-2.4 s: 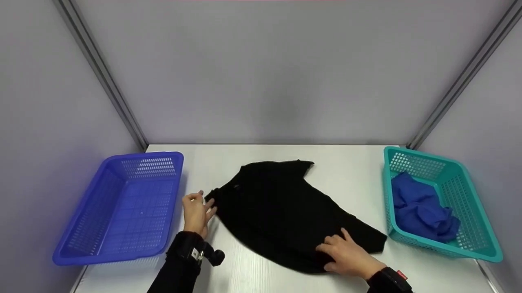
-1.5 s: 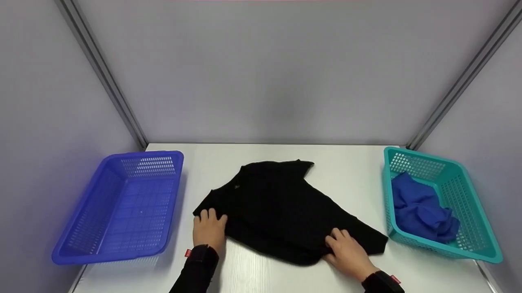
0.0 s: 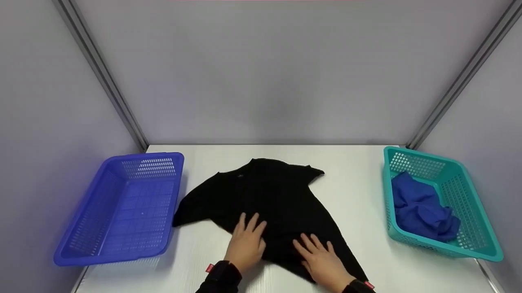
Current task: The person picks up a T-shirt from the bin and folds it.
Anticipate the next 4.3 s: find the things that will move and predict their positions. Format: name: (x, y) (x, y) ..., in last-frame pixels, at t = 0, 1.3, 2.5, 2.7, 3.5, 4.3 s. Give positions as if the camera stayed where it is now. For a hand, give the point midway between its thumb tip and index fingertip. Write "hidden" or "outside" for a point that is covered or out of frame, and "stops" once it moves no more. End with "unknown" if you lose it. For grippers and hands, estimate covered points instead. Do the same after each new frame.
black T-shirt: (276, 207) (298, 211) (283, 213) (283, 212) (294, 207) (276, 200)
left hand: (262, 232) (260, 241) (225, 211) (245, 230) (259, 247) (206, 232)
right hand: (296, 253) (283, 241) (310, 237) (316, 232) (329, 228) (327, 243)

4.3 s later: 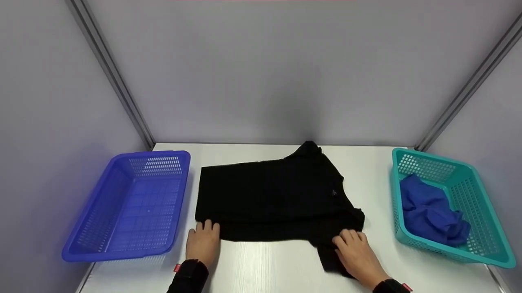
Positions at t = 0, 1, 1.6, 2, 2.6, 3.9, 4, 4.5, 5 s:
black T-shirt: (281, 200) (283, 199) (283, 200) (283, 200) (292, 212) (289, 213) (289, 213) (290, 213) (292, 229)
left hand: (212, 231) (213, 222) (209, 217) (212, 216) (213, 217) (202, 214) (204, 214) (235, 234) (236, 255)
right hand: (333, 245) (360, 248) (356, 237) (376, 226) (380, 213) (350, 197) (349, 205) (340, 233) (337, 234)

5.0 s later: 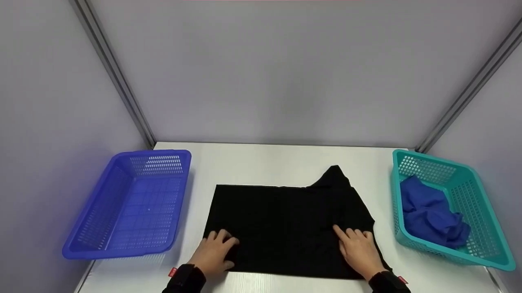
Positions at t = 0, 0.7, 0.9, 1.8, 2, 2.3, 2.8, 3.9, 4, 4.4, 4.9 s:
black T-shirt: (292, 229) (292, 230) (292, 234) (289, 244) (288, 246) (288, 246) (289, 246) (287, 247) (288, 247) (288, 244) (288, 234)
left hand: (235, 255) (233, 233) (234, 234) (229, 237) (228, 233) (227, 238) (228, 240) (218, 229) (217, 227) (220, 211) (213, 192)
right hand: (336, 235) (340, 224) (340, 223) (336, 221) (341, 220) (341, 225) (336, 225) (332, 202) (334, 199) (343, 195) (345, 172)

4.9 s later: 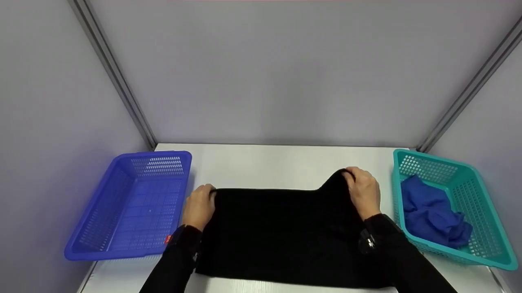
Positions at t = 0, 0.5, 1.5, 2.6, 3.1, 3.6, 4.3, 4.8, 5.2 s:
black T-shirt: (288, 234) (287, 227) (285, 236) (287, 235) (290, 228) (286, 227) (273, 195) (270, 196) (269, 198)
left hand: (213, 193) (211, 190) (205, 223) (234, 232) (245, 246) (271, 261) (274, 229) (268, 230) (257, 251)
right hand: (345, 172) (339, 171) (331, 248) (330, 244) (325, 229) (299, 230) (285, 234) (287, 245) (287, 247)

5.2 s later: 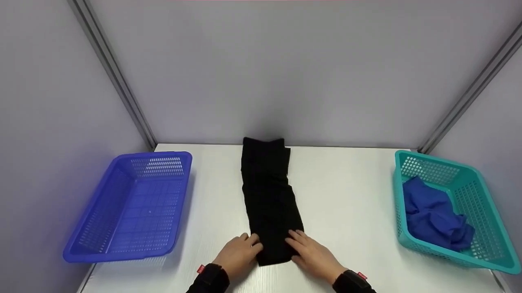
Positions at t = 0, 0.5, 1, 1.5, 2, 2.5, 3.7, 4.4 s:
black T-shirt: (269, 199) (267, 197) (277, 208) (280, 213) (280, 213) (280, 213) (279, 213) (279, 217)
left hand: (258, 253) (258, 240) (262, 231) (261, 219) (257, 214) (253, 212) (255, 254) (255, 228)
right hand: (288, 249) (299, 239) (300, 229) (296, 220) (297, 213) (301, 217) (308, 250) (313, 228)

